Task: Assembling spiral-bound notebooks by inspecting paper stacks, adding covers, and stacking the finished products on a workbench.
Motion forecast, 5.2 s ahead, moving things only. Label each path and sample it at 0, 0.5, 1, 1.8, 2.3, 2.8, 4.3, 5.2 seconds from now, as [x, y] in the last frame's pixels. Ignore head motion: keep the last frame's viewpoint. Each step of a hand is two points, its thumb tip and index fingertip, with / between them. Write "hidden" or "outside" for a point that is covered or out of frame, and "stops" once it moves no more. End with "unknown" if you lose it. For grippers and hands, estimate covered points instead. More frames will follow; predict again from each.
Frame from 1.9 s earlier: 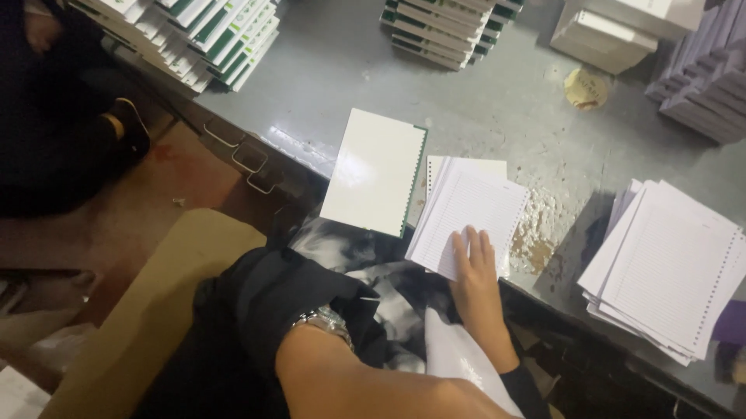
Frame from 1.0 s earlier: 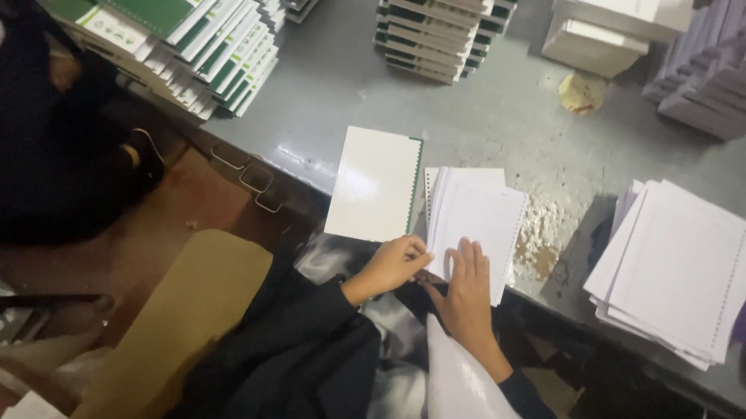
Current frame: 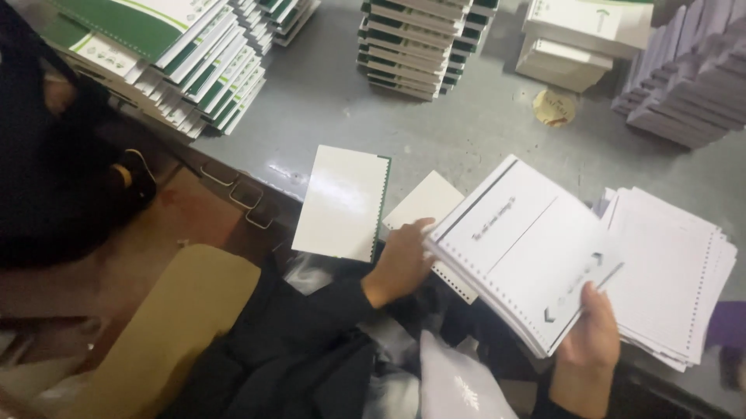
stack of punched inner pages: [525, 253] [466, 251] [465, 233] [476, 227] [556, 224] [505, 215] [473, 215] [465, 225]
white punched back cover: [434, 221] [429, 191] [429, 191] [429, 191] [460, 228] [444, 253] [444, 253] hidden
left hand: [437, 253]/[439, 224] [433, 228]/[421, 208] [427, 215]/[427, 189] [421, 207]/[425, 191] [420, 248]/[445, 226] [427, 214]/[433, 180] [413, 207]/[405, 193] [402, 216]/[400, 207]
right hand: [589, 285]/[578, 263] [494, 268]/[512, 245] [492, 278]/[515, 260] [502, 276]/[510, 264] [570, 286]/[578, 263] [519, 266]/[533, 245] [499, 261]/[516, 254] [498, 269]/[513, 261]

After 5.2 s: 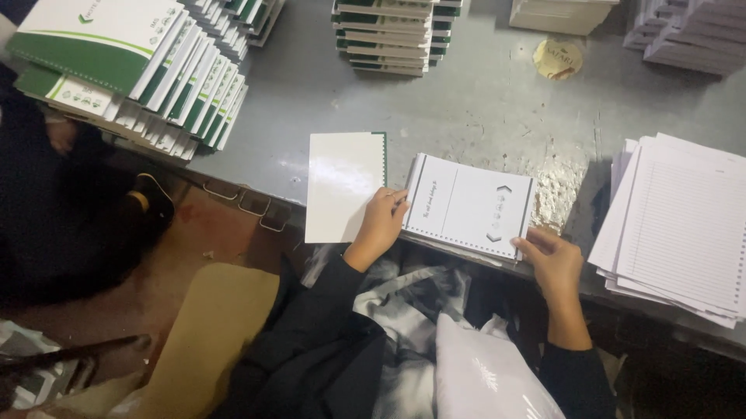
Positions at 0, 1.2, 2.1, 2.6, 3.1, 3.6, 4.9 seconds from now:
green and white front cover: [345, 186] [345, 186] [345, 186] [345, 186] [336, 189] [411, 193] [472, 194]
left hand: [406, 202]/[404, 193] [410, 205]/[405, 192] [412, 207]/[405, 192] [413, 208]/[405, 191] [344, 244]/[355, 200] [375, 233]/[382, 218] [416, 216]/[407, 195]
right hand: [515, 241]/[530, 231] [526, 238]/[530, 237] [517, 258]/[514, 244] [510, 252]/[509, 241] [513, 248]/[517, 226] [413, 302]/[424, 259] [523, 230]/[544, 211]

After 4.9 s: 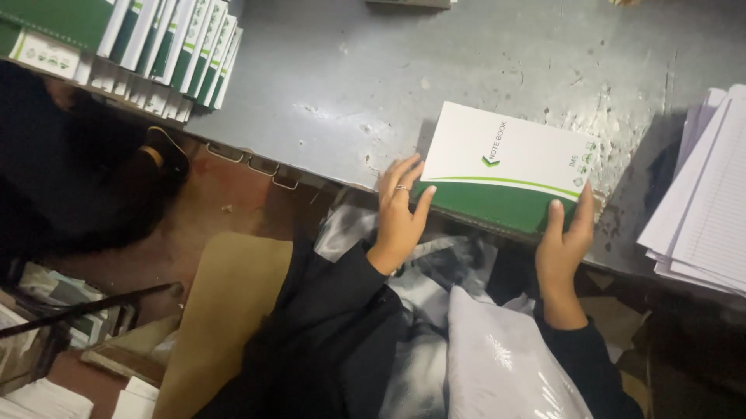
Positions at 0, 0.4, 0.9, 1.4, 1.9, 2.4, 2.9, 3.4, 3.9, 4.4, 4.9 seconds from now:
green and white front cover: [504, 170] [501, 172] [496, 174] [485, 195] [482, 209] [480, 211] [482, 210] [480, 213] [478, 221] [501, 186] [498, 182]
left hand: [435, 189]/[425, 165] [433, 185]/[425, 162] [425, 192]/[407, 162] [411, 212]/[397, 178] [329, 112]/[304, 65] outside/[246, 36] [386, 216]/[391, 232] [419, 220]/[423, 222] [422, 233]/[425, 208] [429, 188]/[418, 161] [428, 193]/[413, 165]
right hand: [559, 205]/[587, 184] [551, 205]/[585, 179] [552, 208]/[606, 190] [542, 238]/[598, 224] [533, 253]/[588, 234] [526, 255]/[590, 234] [552, 254]/[541, 279] [531, 251]/[525, 250] [534, 255]/[547, 243] [552, 217]/[560, 205] [542, 217]/[555, 207]

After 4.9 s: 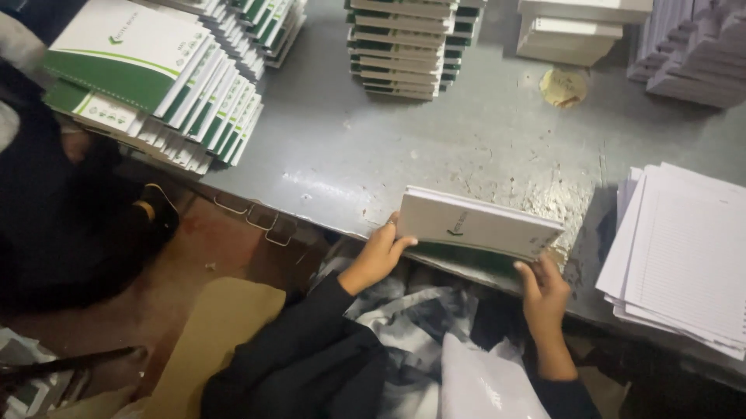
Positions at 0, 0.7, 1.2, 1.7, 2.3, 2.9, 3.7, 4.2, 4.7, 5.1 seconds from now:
green and white front cover: [478, 230] [373, 243] [340, 219] [275, 225] [122, 51] [115, 52] [117, 58] stops
green and white notebook: hidden hidden hidden hidden hidden hidden hidden outside [443, 207] [471, 225]
left hand: [419, 238]/[406, 215] [296, 243]/[315, 231] [316, 257]/[309, 237] [228, 238]/[237, 209] [78, 185]/[103, 161] [95, 183]/[120, 162] [113, 189]/[142, 172] [157, 191]/[185, 177] [358, 229]/[406, 210] [440, 232]/[445, 217]
right hand: [518, 265]/[528, 257] [425, 279]/[425, 241] [368, 276]/[387, 239] [310, 223]/[316, 195] [135, 55]/[182, 44] [118, 28]/[172, 44] unknown

